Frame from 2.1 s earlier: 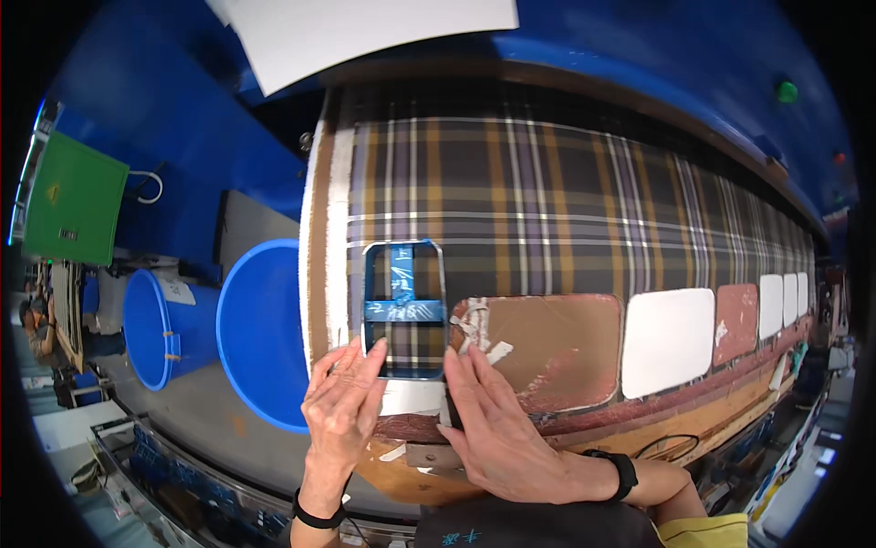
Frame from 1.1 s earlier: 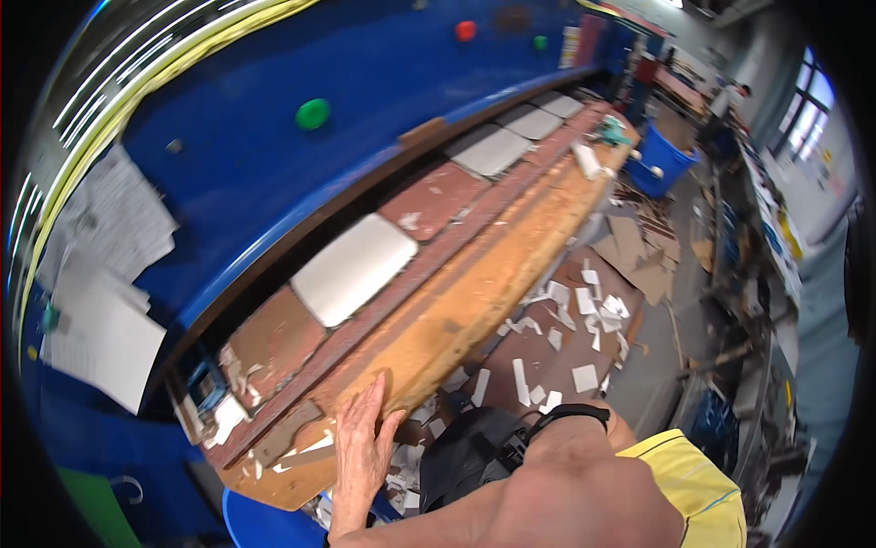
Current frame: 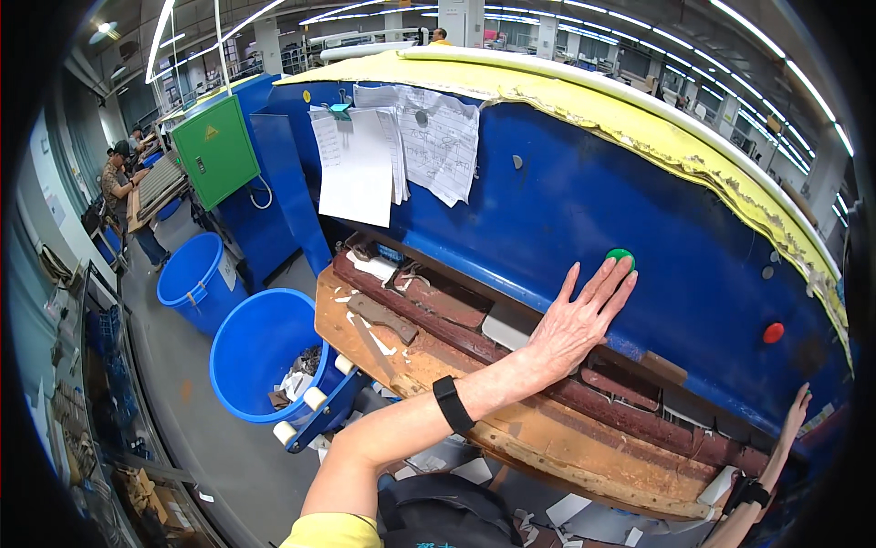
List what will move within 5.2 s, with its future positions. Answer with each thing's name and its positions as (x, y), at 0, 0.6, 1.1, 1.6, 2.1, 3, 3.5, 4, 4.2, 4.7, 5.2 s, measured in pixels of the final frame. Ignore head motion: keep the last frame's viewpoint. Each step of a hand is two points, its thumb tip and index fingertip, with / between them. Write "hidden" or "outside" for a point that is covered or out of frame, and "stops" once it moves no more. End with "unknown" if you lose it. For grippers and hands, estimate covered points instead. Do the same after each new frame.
blue metal cutting die: (387, 255) (387, 255) (387, 255) (387, 255) (387, 255) (298, 376) (376, 310) (373, 293) (382, 300) (371, 300) (370, 299)
wooden sliding press table with plaid fabric: (527, 377) (560, 374) (538, 383) (503, 370) (404, 385) stops
cut plaid fabric piece: hidden hidden hidden hidden hidden (277, 406) (292, 361) stops
left hand: (599, 336)/(633, 275) (463, 404)/(464, 385) (470, 400)/(471, 389) (455, 431)/(464, 421) (328, 314)/(327, 278) (277, 371)/(303, 363) (283, 352)/(293, 317) (332, 317)/(342, 272) (334, 319)/(344, 276) (333, 319)/(346, 293) (331, 318)/(346, 293)
right hand: (807, 401)/(808, 402) (589, 467)/(592, 462) (604, 453)/(604, 461) (596, 471)/(596, 482) (383, 351)/(400, 359) (278, 391)/(289, 390) (341, 331)/(351, 331) (359, 295)/(376, 285) (378, 296)/(395, 300) stops

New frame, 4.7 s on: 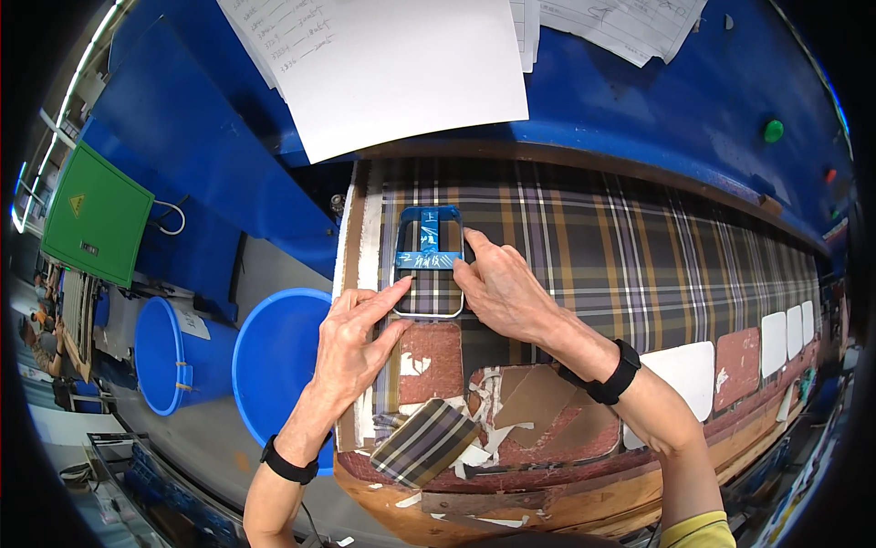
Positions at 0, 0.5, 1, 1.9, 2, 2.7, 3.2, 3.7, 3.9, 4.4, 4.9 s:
blue metal cutting die: (430, 260) (427, 261) (425, 259) (423, 260) (424, 260) (429, 261) (458, 237) (448, 228) (450, 231) (462, 214) (458, 215)
left hand: (406, 328)/(409, 281) (401, 328)/(407, 281) (400, 329)/(402, 280) (399, 328)/(404, 282) (399, 328)/(403, 282) (405, 327)/(411, 283) (427, 302)/(429, 253) (422, 290)/(426, 245) (421, 290)/(424, 245) (434, 274)/(437, 236) (434, 271)/(434, 234)
right hand: (461, 267)/(468, 240) (460, 263)/(467, 240) (459, 263)/(465, 246) (460, 268)/(469, 257) (461, 270)/(470, 261) (459, 262)/(467, 235) (474, 237)/(483, 210) (500, 236)/(498, 221) (507, 240)/(501, 222) (518, 222)/(509, 201) (518, 218)/(508, 197)

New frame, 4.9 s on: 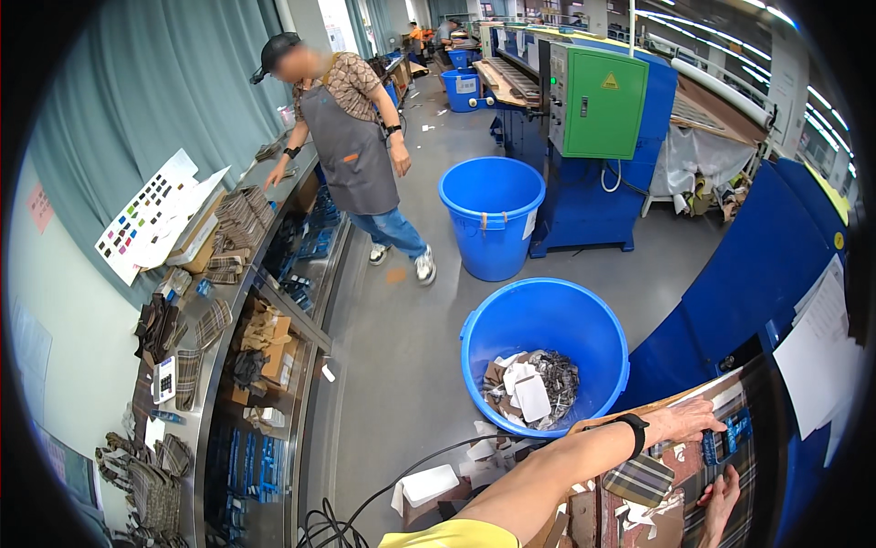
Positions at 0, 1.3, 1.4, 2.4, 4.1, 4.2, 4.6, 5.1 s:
wooden sliding press table with plaid fabric: (664, 507) hidden hidden hidden outside outside hidden hidden
left hand: (696, 439)/(720, 430) (694, 435)/(723, 426) (693, 436)/(723, 426) (686, 439)/(723, 419) outside outside unknown
right hand: (722, 477)/(729, 465) (717, 481)/(722, 472) (715, 482)/(721, 473) (706, 489)/(720, 475) unknown

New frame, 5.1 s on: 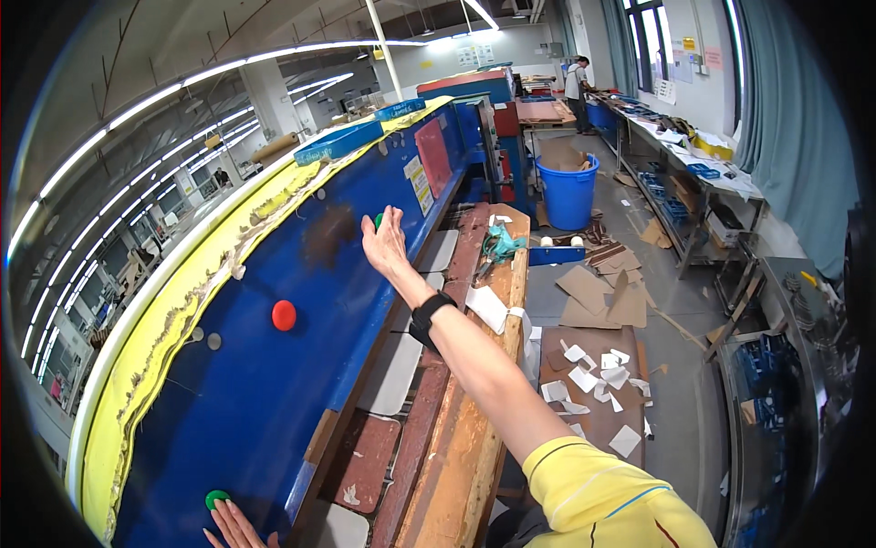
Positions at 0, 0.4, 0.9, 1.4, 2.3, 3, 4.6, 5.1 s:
wooden sliding press table with plaid fabric: (418, 452) (418, 452) outside (376, 537) (384, 529) stops
left hand: (272, 532)/(229, 499) outside outside outside outside unknown
right hand: (360, 221)/(382, 210) (364, 296)/(367, 293) outside outside outside unknown

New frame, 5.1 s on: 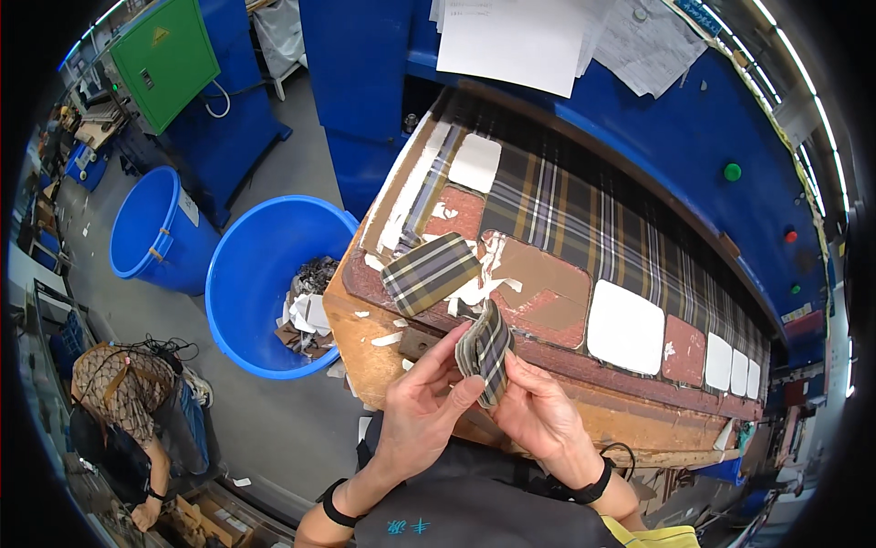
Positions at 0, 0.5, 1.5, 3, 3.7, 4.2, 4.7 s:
cut plaid fabric piece: (430, 273) (430, 273) (430, 273) (551, 310) (638, 303) (660, 346) outside
cut plaid fabric piece: (483, 352) (452, 364) (523, 362) (554, 313) (638, 304) (662, 348) outside
left hand: (484, 382)/(465, 327) (440, 406)/(425, 355) (401, 296)/(367, 244) (522, 352)/(510, 300) (611, 308)/(623, 291) (648, 360)/(643, 318) outside
right hand: (511, 355)/(490, 346) (481, 370)/(455, 353) (542, 365)/(531, 343) (568, 308)/(551, 295) (653, 318)/(654, 305) (671, 349)/(668, 332) outside

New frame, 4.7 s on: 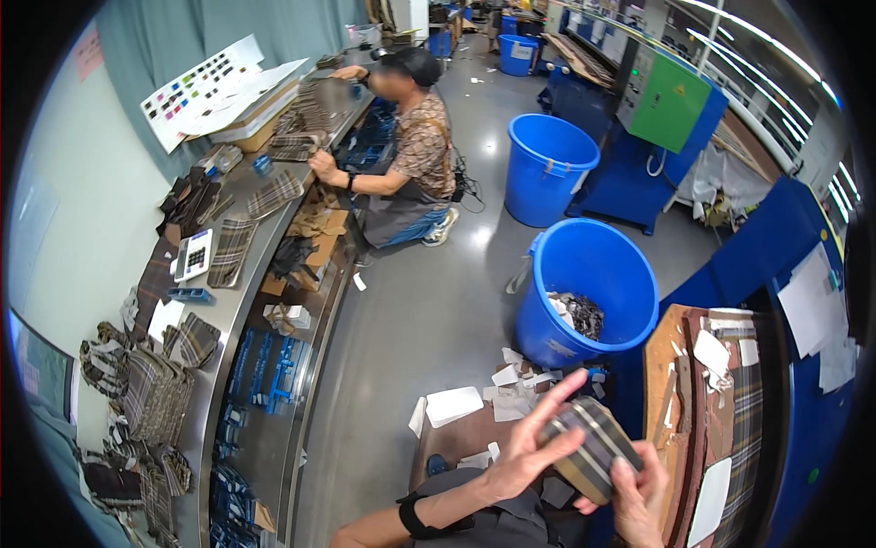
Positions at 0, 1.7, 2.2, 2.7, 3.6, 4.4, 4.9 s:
cut plaid fabric piece: (591, 449) (334, 519) outside (268, 482) (207, 418) (176, 482) hidden
cut plaid fabric piece: (591, 449) (332, 520) outside (257, 486) (202, 419) (178, 483) hidden
right hand: (613, 462)/(608, 453) (330, 516)/(322, 503) (305, 546)/(305, 532) (249, 474)/(256, 471) (209, 417)/(204, 411) (186, 476)/(197, 478) (248, 444)/(257, 451)

